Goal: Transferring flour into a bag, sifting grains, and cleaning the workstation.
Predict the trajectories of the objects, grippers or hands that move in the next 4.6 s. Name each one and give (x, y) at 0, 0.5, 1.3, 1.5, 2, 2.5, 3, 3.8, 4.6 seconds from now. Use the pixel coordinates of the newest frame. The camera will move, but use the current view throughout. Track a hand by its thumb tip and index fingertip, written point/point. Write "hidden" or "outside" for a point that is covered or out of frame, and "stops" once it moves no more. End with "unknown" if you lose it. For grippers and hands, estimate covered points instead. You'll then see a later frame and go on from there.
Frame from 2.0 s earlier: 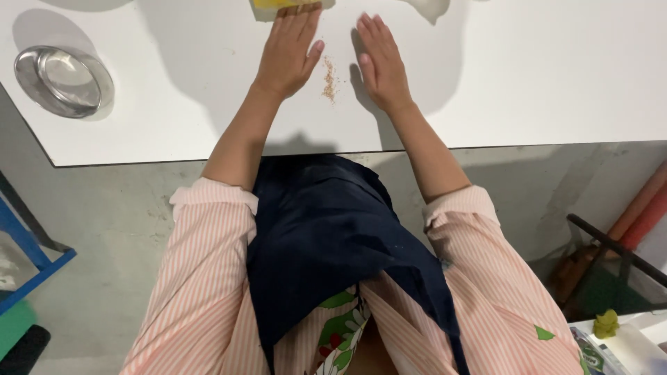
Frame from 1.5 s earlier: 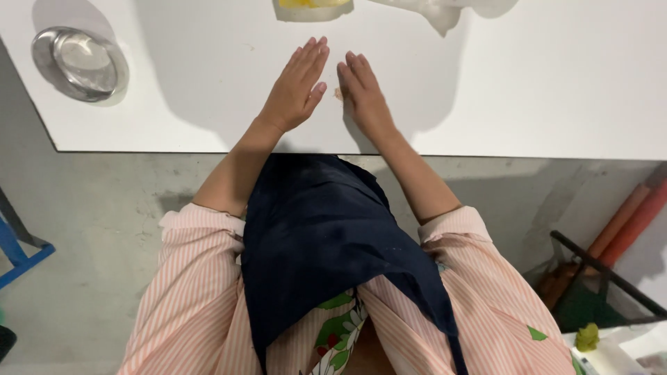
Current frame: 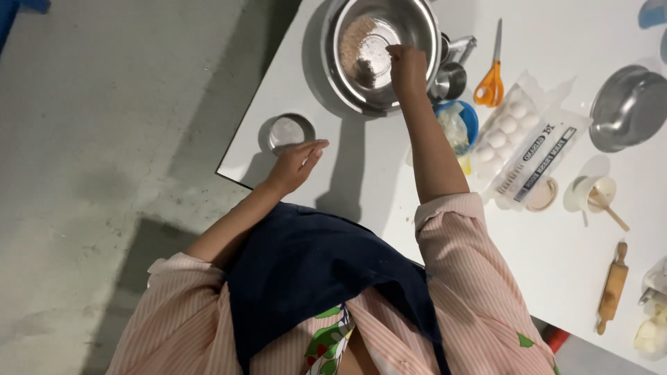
steel mesh strainer bowl: (384, 50) (384, 50) (390, 54) (392, 54) (385, 75) stops
large steel mixing bowl: (379, 57) (379, 57) (387, 52) (391, 55) (394, 85) stops
left hand: (320, 149)/(326, 142) (301, 73)/(292, 34) (344, 36)/(359, 6) (352, 66)/(349, 38) (340, 135)/(347, 113) (398, 200)/(417, 185) (399, 181)/(408, 166) (387, 205)/(404, 189) (387, 187)/(391, 185)
right hand: (396, 53)/(389, 44) (396, 71)/(397, 52) (415, 158)/(417, 149) (443, 203)/(447, 194) (421, 211)/(444, 212) (416, 201)/(430, 189) (398, 194)/(408, 177) (435, 159)/(437, 156) (441, 165)/(439, 159)

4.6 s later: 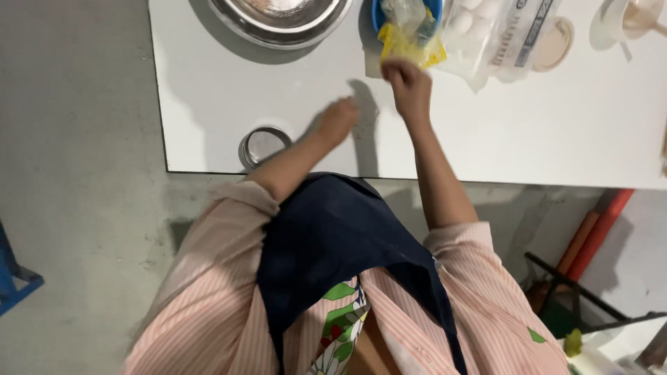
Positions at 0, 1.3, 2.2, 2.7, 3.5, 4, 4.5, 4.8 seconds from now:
left hand: (349, 119)/(354, 115) outside outside (288, 62)/(302, 42) (283, 32)/(284, 1) (337, 16)/outside outside/(315, 9) (271, 76)/(279, 56)
right hand: (390, 70)/(385, 63) outside outside (302, 111)/(309, 77) (352, 74)/(349, 44) outside unknown

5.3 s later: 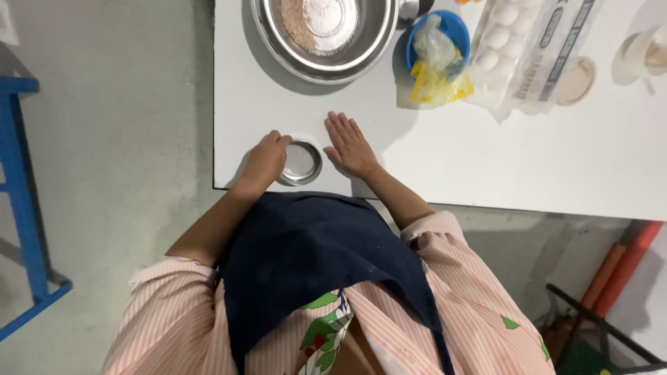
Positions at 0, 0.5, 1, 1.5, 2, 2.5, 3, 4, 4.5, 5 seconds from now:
small round steel sieve: (299, 162) (296, 133) stops
steel mesh strainer bowl: (328, 19) outside outside outside (331, 8) (335, 45) (352, 27) (346, 27) (347, 38) (349, 43)
large steel mixing bowl: (325, 27) (325, 27) (317, 3) (322, 7) (314, 42) (329, 50) stops
left hand: (283, 152)/(289, 141) (277, 103)/(273, 92) (281, 67)/(256, 34) (280, 68)/(252, 33) (269, 95)/(245, 58) (255, 94)/(246, 68) (211, 80)/(198, 77) (205, 76)/(201, 75) stops
right hand: (326, 148)/(326, 120) (368, 26)/(385, 6) (385, 30)/(389, 10) (381, 30)/(383, 15) (370, 51)/(370, 38) (376, 68)/(377, 55) (380, 76)/(384, 59) (386, 71)/(389, 49) (389, 75)/(390, 59) (388, 82)/(391, 66)

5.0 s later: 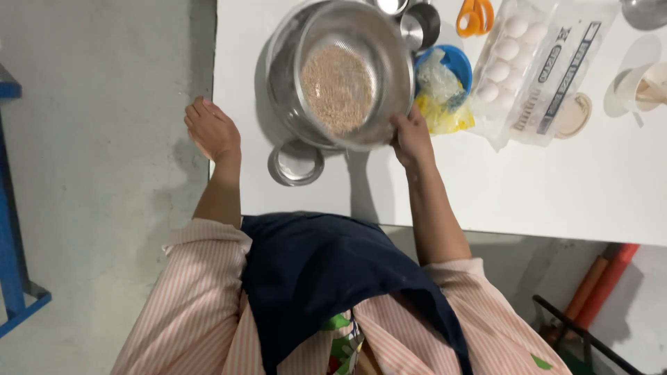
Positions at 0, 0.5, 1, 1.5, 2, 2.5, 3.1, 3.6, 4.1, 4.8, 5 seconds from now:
steel mesh strainer bowl: (354, 75) (365, 61) (351, 81) (354, 76) (370, 63) (359, 87) (362, 74) (361, 84) (358, 89) (352, 91) (363, 88)
left hand: (207, 104)/(205, 104) (206, 102)/(205, 102) (209, 102)/(206, 102) (211, 104)/(205, 102) (192, 108)/(188, 98) (243, 89)/(240, 63) (295, 70)/(301, 62) (299, 62)/(308, 53) (304, 47)/(317, 43) (319, 26)/(339, 21) (350, 22)/(368, 9)
right hand: (394, 117)/(397, 101) (390, 116)/(394, 98) (392, 118)/(395, 102) (393, 118)/(400, 98) (397, 115)/(404, 96) (418, 95)/(420, 76) (481, 159)/(502, 121) (447, 170)/(470, 143) (418, 192)/(441, 173) (421, 170)/(428, 155) (345, 136)/(347, 140)

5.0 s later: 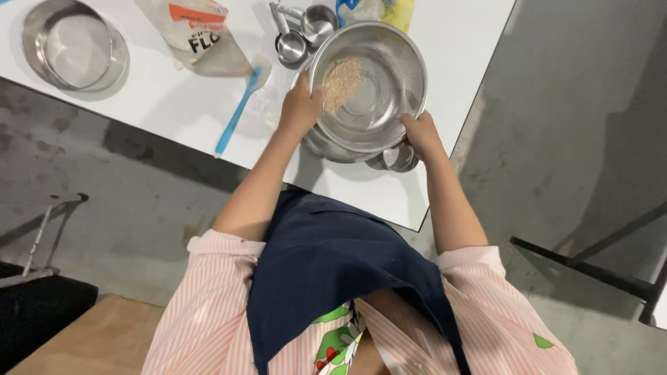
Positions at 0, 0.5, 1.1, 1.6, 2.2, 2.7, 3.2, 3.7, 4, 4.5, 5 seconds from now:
steel mesh strainer bowl: (368, 87) (377, 90) (369, 88) (355, 99) (348, 98) (358, 87) (408, 78) (442, 69) (435, 66) (428, 71) (428, 71)
large steel mixing bowl: (346, 107) (346, 107) (346, 107) (346, 107) (346, 107) (346, 107) (346, 107) (341, 106) (326, 100) (331, 72) (340, 6)
plastic flour bag: (198, 33) (198, 33) (198, 33) (198, 33) (198, 33) (198, 33) (198, 33) (198, 33) (198, 33) (198, 33) (176, 26)
left hand: (320, 89)/(311, 72) (269, 88)/(278, 95) (270, 93)/(278, 101) (273, 96)/(279, 102) (270, 99)/(278, 105) (267, 100)/(276, 107) (288, 114)/(282, 115) (308, 141)/(298, 125) (289, 142)/(276, 124) (294, 118)/(288, 100) (145, 2)/outside
right hand: (402, 111)/(402, 109) (402, 124)/(399, 127) (392, 125)/(391, 132) (388, 122)/(384, 129) (383, 121)/(380, 127) (386, 122)/(383, 127) (427, 116)/(421, 115) (450, 106)/(440, 109) (447, 101)/(434, 107) (386, 112)/(398, 91) (344, 72)/(346, 70)

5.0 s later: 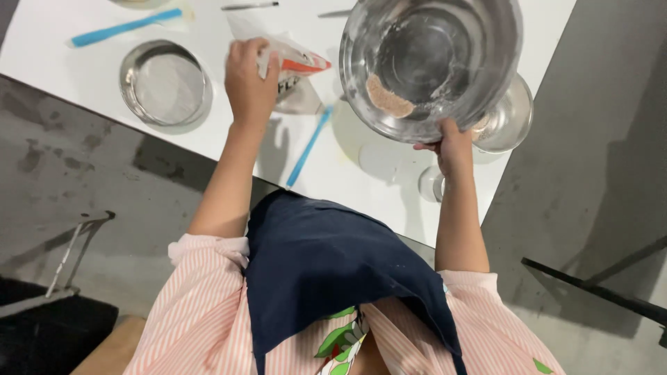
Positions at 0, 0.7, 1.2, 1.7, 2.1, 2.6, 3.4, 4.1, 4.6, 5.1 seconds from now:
small round steel sieve: (437, 185) (437, 185) (437, 185) (437, 185) (437, 185) (437, 185) (437, 185) (437, 185) (437, 185) (494, 119)
steel mesh strainer bowl: (505, 117) (505, 117) (505, 117) (505, 117) (505, 117) (505, 117) (505, 117) (493, 114) (376, 154) (378, 136)
large steel mixing bowl: (429, 57) outside outside (258, 0) outside (441, 30) (380, 159) (396, 155) (374, 159) (378, 141)
left hand: (280, 59)/(273, 51) (260, 54)/(255, 25) (253, 47)/(247, 10) (250, 51)/(246, 12) (252, 52)/(245, 9) (251, 86)/(255, 38) (264, 68)/(258, 33) (353, 164)/(345, 143) (332, 168)/(329, 157) (379, 163)/(378, 143)
right hand: (442, 120)/(437, 116) (384, 21)/(381, 19) (354, 21)/(356, 17) (324, 49)/(343, 12) (335, 52)/(352, 18) (443, 109)/(439, 110) (430, 183)/(428, 188) (491, 159)/(487, 156) (455, 167)/(462, 158) (506, 128)/(510, 120)

